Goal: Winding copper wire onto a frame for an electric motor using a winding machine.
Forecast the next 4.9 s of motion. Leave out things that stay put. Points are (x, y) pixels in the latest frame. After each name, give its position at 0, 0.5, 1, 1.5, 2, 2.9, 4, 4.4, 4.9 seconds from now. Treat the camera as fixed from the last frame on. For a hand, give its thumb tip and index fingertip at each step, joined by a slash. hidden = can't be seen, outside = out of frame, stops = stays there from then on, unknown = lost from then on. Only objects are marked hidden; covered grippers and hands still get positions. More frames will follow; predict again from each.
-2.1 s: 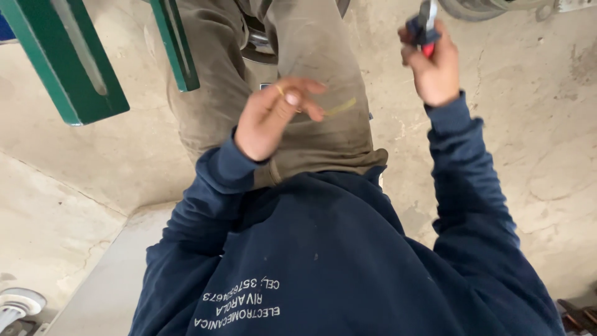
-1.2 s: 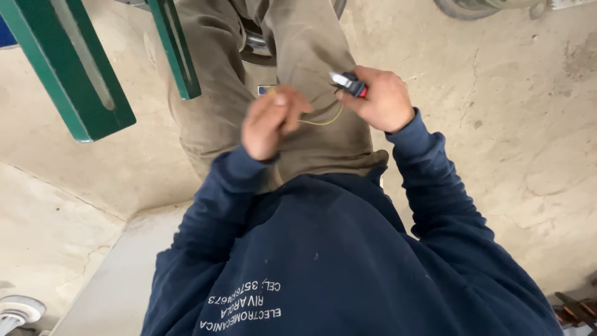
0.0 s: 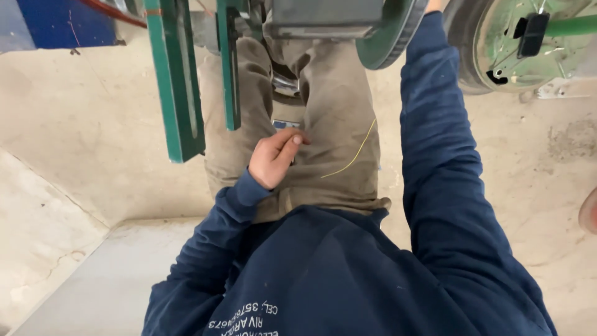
thin yellow string strand: (307, 157) (314, 168) (308, 167) (312, 163) (311, 163) (308, 158) (308, 166) (309, 163) (319, 162)
left hand: (298, 137)/(305, 140) (319, 176)/(318, 167) (315, 177)/(316, 140) (307, 163)/(301, 158) (307, 162)/(302, 158) (302, 156)/(299, 158) (301, 168)/(302, 165) (301, 167)/(304, 156) (302, 179)/(304, 176)
right hand: outside (331, 166)/(335, 158) (317, 162)/(321, 160) (320, 160)/(321, 155) (317, 158)/(321, 163) (318, 162)/(324, 156) (313, 166)/(315, 163) (316, 164)/(317, 161) (332, 150)/(332, 149)

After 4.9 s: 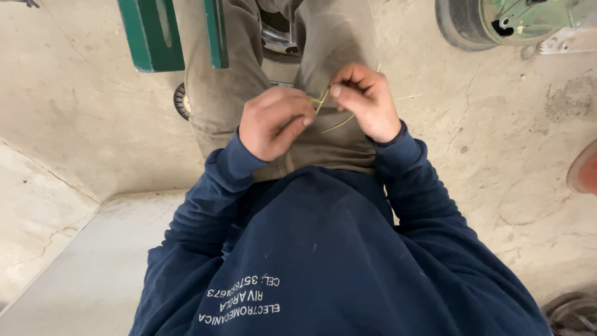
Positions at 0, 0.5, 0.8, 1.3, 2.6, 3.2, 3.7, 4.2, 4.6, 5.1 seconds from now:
thin yellow string strand: (322, 100) (356, 108) (353, 100) (349, 86) (295, 95) (284, 116) outside outside outside outside
thin yellow string strand: (314, 101) hidden hidden hidden (317, 45) stops
left hand: (305, 117)/(308, 111) (315, 195)/(320, 191) (276, 146)/(284, 134) (313, 110)/(305, 109) (234, 92)/(262, 85) (271, 123)/(277, 119) (233, 63)/(235, 54) (213, 12)/(221, 8) outside outside
right hand: (336, 89)/(335, 88) (408, 35)/(406, 41) (439, 34)/(438, 39) (389, 74)/(393, 73) (329, 94)/(336, 89) (280, 134)/(270, 108) outside outside outside outside

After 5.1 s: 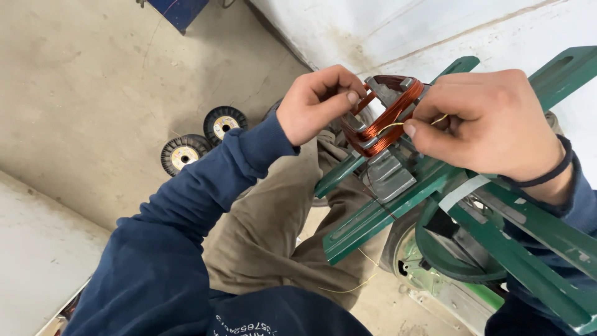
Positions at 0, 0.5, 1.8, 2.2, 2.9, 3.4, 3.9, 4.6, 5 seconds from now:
thin yellow string strand: (396, 124) (392, 124) (399, 95) (406, 114) (389, 119) (388, 118) (404, 103) (410, 117) (408, 120)
left hand: (354, 96)/(362, 94) (364, 104)/(383, 100) (387, 102)/(398, 103) (387, 123)/(388, 117) (381, 120)/(384, 115) (378, 109)/(383, 100) (380, 114)/(401, 108) (381, 109)/(382, 101) (373, 98)/(370, 90)
right hand: (415, 129)/(428, 122) (411, 128)/(424, 122) (404, 121)/(419, 105) (439, 105)/(448, 81) (410, 127)/(410, 111) (410, 118)/(414, 106) (416, 109)/(415, 97) (433, 129)/(435, 118) (440, 135)/(445, 123)

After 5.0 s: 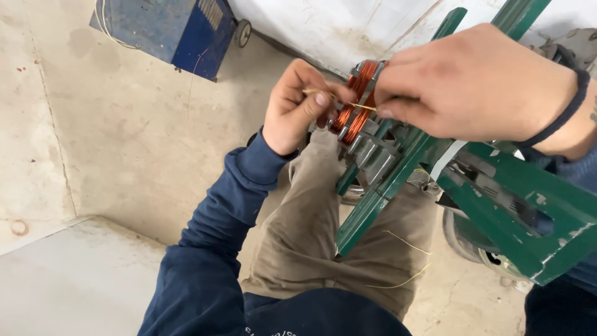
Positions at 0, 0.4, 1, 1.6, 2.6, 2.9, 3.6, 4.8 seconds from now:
thin yellow string strand: (359, 105) (351, 104) (338, 100) (341, 98) (362, 116) stops
thin yellow string strand: (408, 243) (408, 243) (408, 243) (408, 243) (408, 243) (408, 243) (447, 261) hidden
green winding frame with copper coils: (418, 145) (418, 145) (418, 145) (418, 145) (411, 151) (409, 153) (414, 177) (414, 177)
left hand: (324, 94)/(320, 87) (349, 110)/(339, 96) (337, 105)/(335, 99) (324, 116)/(337, 101) (318, 164)/(317, 152) (298, 213)/(300, 209) (455, 276)/(463, 259) unknown
right hand: (394, 112)/(397, 97) (364, 112)/(369, 95) (358, 109)/(360, 96) (358, 100)/(346, 86) unknown

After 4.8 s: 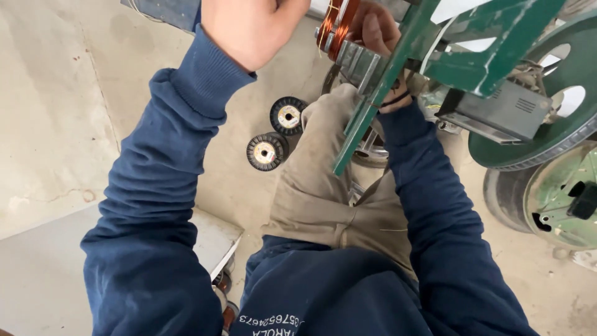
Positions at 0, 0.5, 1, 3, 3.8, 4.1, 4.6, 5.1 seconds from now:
thin yellow string strand: hidden (305, 6) (319, 25) outside (334, 20) (335, 24) (359, 13) (334, 8)
green winding frame with copper coils: (396, 56) (396, 56) (396, 56) (416, 31) (409, 20) stops
right hand: (372, 24)/(354, 14) (372, 10)/outside (377, 6)/(353, 5) outside outside outside (370, 15)/(373, 1) (360, 5)/outside

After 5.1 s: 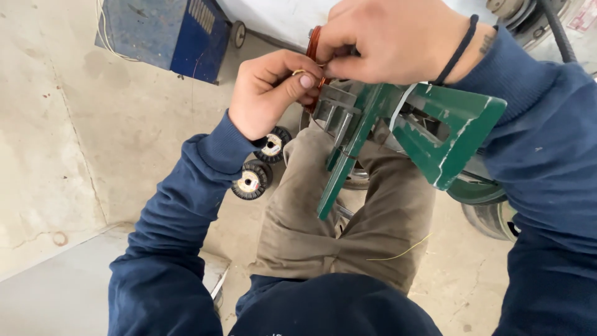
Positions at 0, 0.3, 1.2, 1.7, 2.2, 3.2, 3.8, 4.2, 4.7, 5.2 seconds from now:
thin yellow string strand: (308, 72) (315, 68) (323, 65) (322, 73) (324, 79) (316, 80) (312, 75) (311, 78) (323, 73) (328, 70)
left hand: (310, 78)/(318, 75) (306, 69)/(311, 61) (307, 98)/(315, 90) (305, 115)/(307, 110) (313, 86)/(304, 70) (311, 89)/(310, 82) (298, 79)/(295, 72) (299, 95)/(309, 84) (303, 110)/(313, 96) (307, 147)/(301, 137)
right hand: (331, 75)/(324, 59) (332, 80)/(335, 67) (328, 51)/(333, 43) (333, 42)/(342, 35) (338, 69)/(340, 54) (331, 82)/(329, 71) (328, 79)/(326, 68) (325, 82)/(318, 69) (334, 35)/(348, 31) unknown

